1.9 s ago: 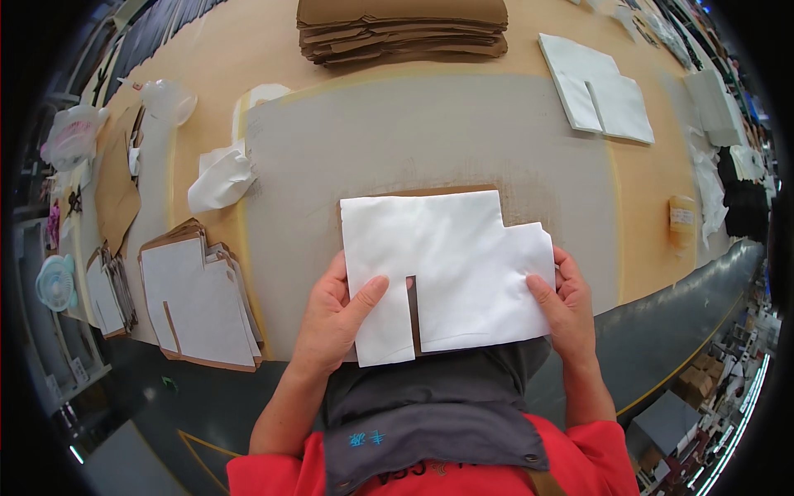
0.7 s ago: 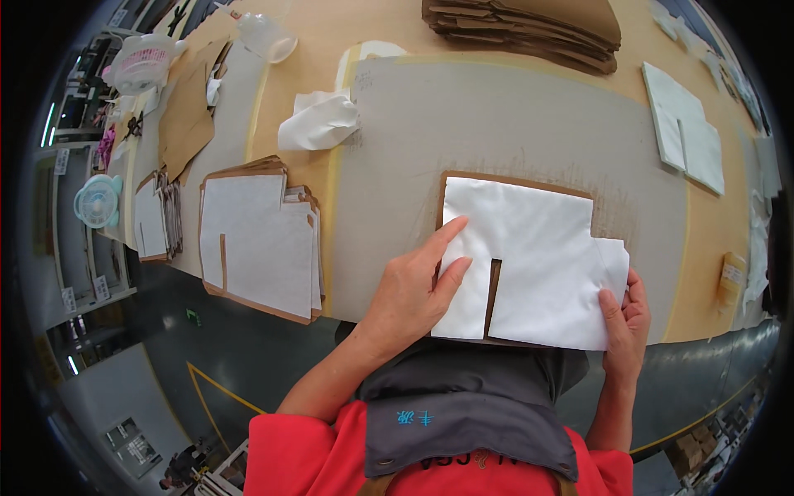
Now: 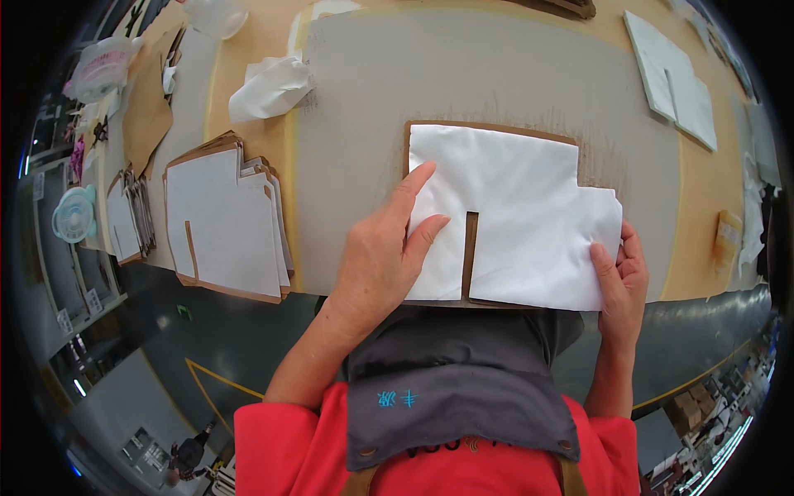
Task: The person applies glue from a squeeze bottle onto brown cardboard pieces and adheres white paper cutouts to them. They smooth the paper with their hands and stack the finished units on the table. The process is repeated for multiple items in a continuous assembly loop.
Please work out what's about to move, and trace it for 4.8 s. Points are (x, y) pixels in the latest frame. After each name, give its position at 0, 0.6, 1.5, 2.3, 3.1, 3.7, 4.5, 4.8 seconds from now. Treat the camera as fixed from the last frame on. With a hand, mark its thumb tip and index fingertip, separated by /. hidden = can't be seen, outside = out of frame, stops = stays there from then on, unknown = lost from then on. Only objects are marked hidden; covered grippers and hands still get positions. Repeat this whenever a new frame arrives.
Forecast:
white notched paper cutout: (511, 217) (511, 216) (501, 219) (481, 201) (478, 177) (500, 198) stops
left hand: (439, 221)/(428, 165) (430, 247)/(419, 179) (419, 234)/(407, 170) (565, 247)/(589, 227) (560, 239)/(585, 192) (485, 195)/(480, 126) (474, 176)/(469, 116) (453, 176)/(412, 103)
right hand: (597, 243)/(603, 215) (599, 241)/(608, 213) (593, 246)/(619, 212) (586, 252)/(614, 221) (569, 316)/(599, 244) (499, 216)/(531, 138) (466, 210)/(494, 131) (553, 213)/(609, 148)

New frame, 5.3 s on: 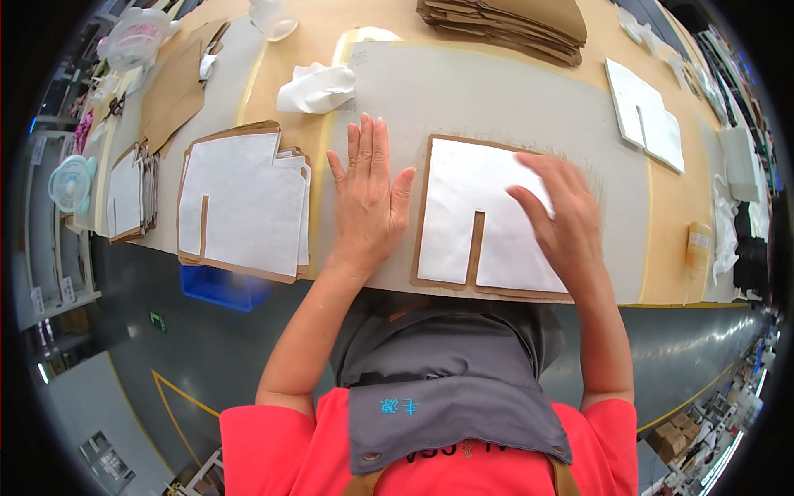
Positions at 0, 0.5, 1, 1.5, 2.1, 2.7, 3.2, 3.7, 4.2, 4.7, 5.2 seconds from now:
white notched paper cutout: (494, 211) (501, 221) (495, 217) (495, 217) (502, 228) (598, 357) (688, 280) (640, 223) stops
brown cardboard piece with white lining: (478, 233) (478, 233) (478, 233) (478, 233) (478, 233) (478, 233) (478, 233) (478, 233) (507, 222) (512, 218) (430, 208)
left hand: (410, 170)/(377, 123) (406, 172)/(387, 132) (421, 179)/(429, 144) (411, 177)/(434, 147) (421, 172)/(449, 165) (401, 163)/(443, 153) (434, 194)/(477, 178) (541, 256)/(562, 219) (460, 171)/(454, 118) (418, 251)/(428, 212) (327, 252)/(321, 195)
right hand: (513, 195)/(523, 158) (480, 160)/(478, 158) (478, 160)/(476, 157) (483, 167)/(476, 158) (504, 190)/(502, 177) (605, 438)/(625, 427) (719, 236)/(715, 225) (608, 185)/(612, 158) (548, 174)/(551, 151) (552, 185)/(561, 178) (569, 176)/(566, 139)

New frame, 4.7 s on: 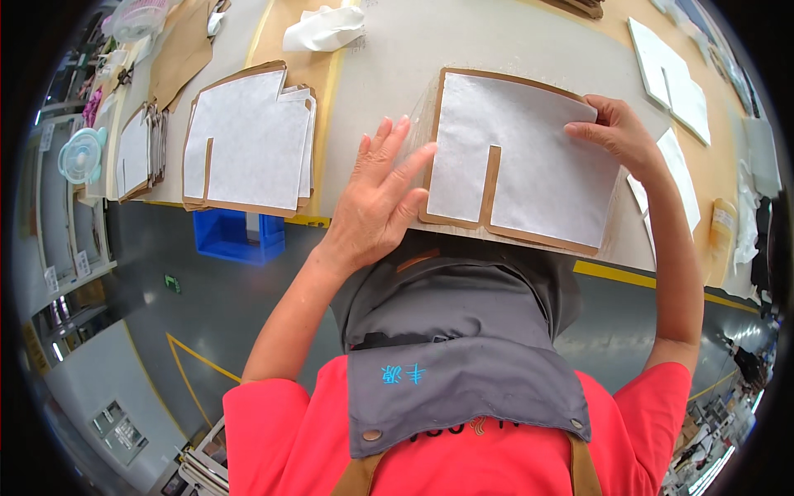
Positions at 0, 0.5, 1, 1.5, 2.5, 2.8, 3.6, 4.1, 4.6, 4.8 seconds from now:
brown cardboard piece with white lining: (524, 161) (425, 128) (269, 159) stops
left hand: (421, 189)/(432, 147) (313, 177)/(310, 121) (179, 153)/(167, 137) outside outside outside outside outside outside outside
right hand: (567, 128)/(577, 123) (578, 91)/(572, 57) (361, 31)/(377, 13) outside outside outside outside outside outside outside

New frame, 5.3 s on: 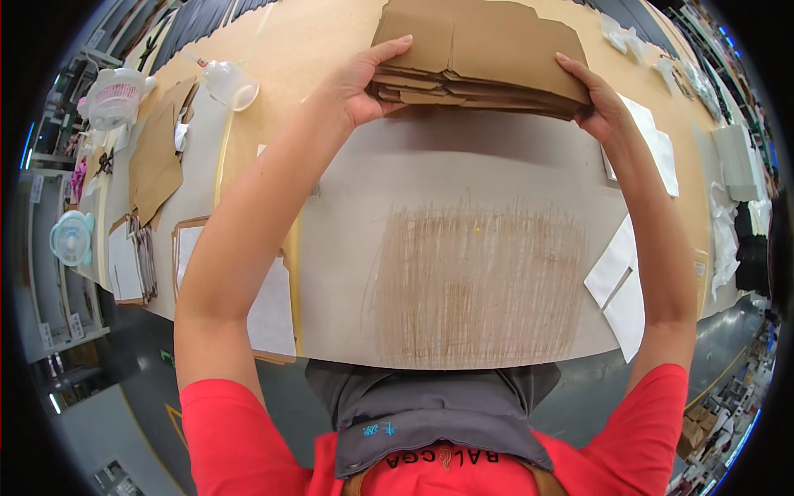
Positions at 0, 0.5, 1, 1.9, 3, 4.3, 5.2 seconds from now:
stack of brown cardboard pieces: (481, 56) (478, 91) (482, 93) (478, 87) (478, 87) (482, 96) (476, 98)
plain brown cardboard piece: hidden (477, 78) (481, 84) (483, 84) (485, 138) (481, 275) (481, 275)
left hand: (411, 37)/(413, 51) (404, 72)/(397, 89) (408, 89)/(383, 49) (386, 191)/(381, 147) (436, 137)/(444, 114) (405, 90)/(384, 92) (376, 148)/(385, 136)
right hand: (559, 55)/(552, 64) (558, 101)/(549, 99) (559, 107)/(576, 81) (455, 127)/(452, 127) (556, 128)/(560, 79) (560, 115)/(567, 117) (489, 140)/(484, 98)

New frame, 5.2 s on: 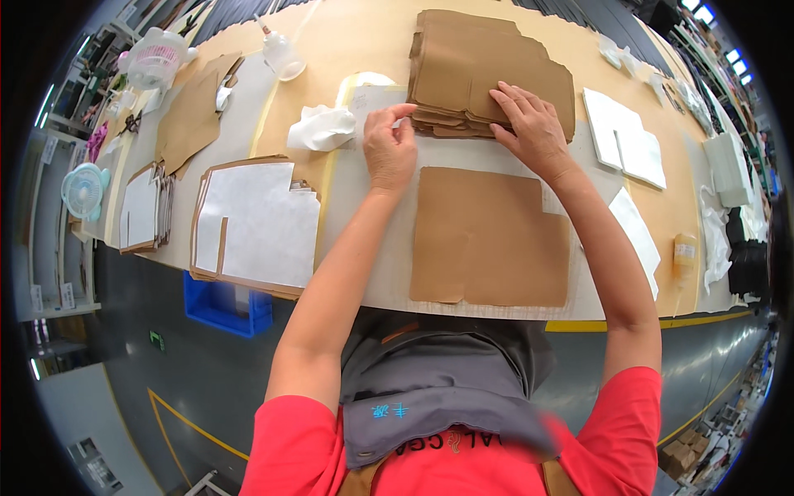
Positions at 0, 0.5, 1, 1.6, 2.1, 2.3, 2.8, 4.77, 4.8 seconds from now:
stack of brown cardboard pieces: (491, 84) (492, 82) (491, 75) (489, 71) (492, 74) (493, 68) (480, 68) (500, 84) (497, 83)
left hand: (406, 121)/(414, 112) (413, 131)/(431, 121) (416, 129)/(431, 120) (416, 124)/(427, 108) (422, 121)/(441, 94) (423, 119)/(438, 92) (422, 119)/(431, 98) (452, 59)/(449, 77) (454, 56)/(452, 74)
right hand: (499, 125)/(497, 90) (510, 112)/(491, 86) (522, 104)/(502, 85) (521, 97)/(510, 81) (487, 115)/(487, 74) (485, 98)/(480, 67) (512, 69)/(510, 53) (498, 110)/(499, 82) (498, 111)/(499, 83)

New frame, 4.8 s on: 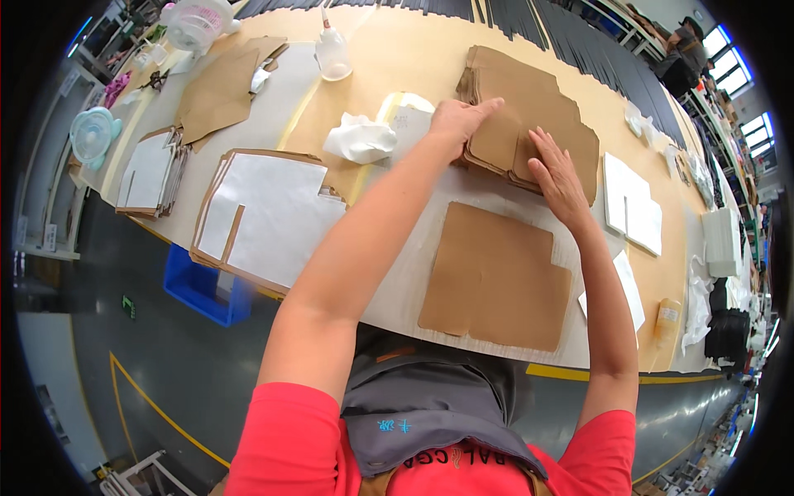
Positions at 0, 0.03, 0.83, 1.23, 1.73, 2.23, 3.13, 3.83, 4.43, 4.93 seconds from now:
squeeze bottle of yellow glue: (667, 317) (667, 317) (667, 317) (667, 317) (667, 317) (663, 309) (617, 293) (515, 258) (543, 273) (583, 290)
left hand: (494, 101)/(485, 117) (497, 99)/(488, 114) (488, 112)/(464, 76) (497, 153)/(504, 118) (497, 164)/(506, 127) (526, 319)/(552, 292) (441, 319)/(453, 278) (439, 304)/(443, 275) (437, 305)/(442, 275) (429, 304)/(437, 279)
right hand: (527, 160)/(530, 132) (526, 160)/(531, 133) (523, 193)/(528, 154) (553, 280)/(564, 238) (628, 312)/(647, 287) (658, 305)/(662, 304) (632, 320)/(628, 275) (481, 307)/(540, 246) (508, 317)/(570, 268) (548, 331)/(605, 285)

